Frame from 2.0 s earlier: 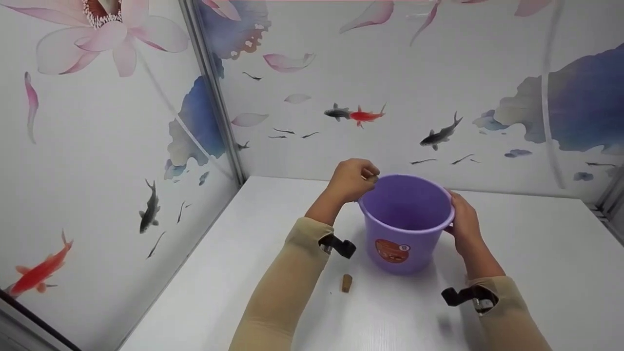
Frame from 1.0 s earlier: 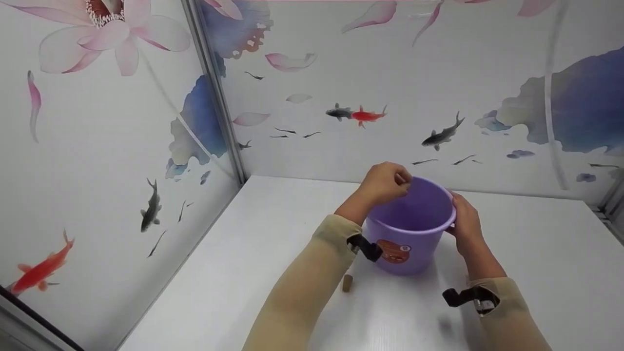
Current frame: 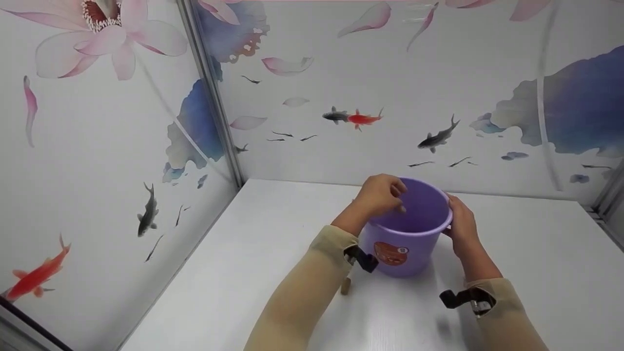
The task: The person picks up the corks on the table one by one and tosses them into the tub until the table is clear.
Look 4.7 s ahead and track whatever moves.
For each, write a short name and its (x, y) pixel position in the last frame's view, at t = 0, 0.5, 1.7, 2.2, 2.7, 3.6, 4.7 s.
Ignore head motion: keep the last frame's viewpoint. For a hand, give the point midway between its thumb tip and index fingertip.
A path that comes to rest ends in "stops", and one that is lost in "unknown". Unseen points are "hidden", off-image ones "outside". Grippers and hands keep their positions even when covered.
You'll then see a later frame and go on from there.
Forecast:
left hand: (408, 198) (405, 200) (400, 246) (389, 259) (377, 268) (360, 269) (355, 282)

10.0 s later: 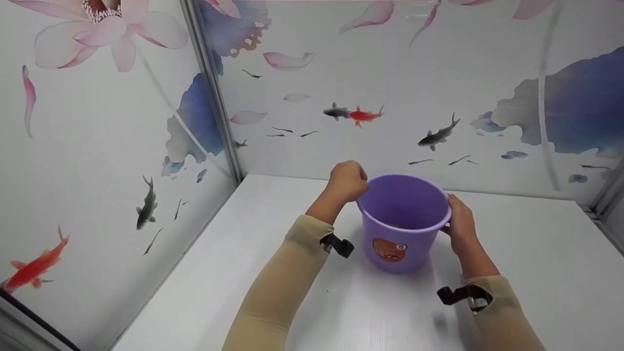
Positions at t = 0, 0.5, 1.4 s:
left hand: (360, 186) (377, 182) (401, 191)

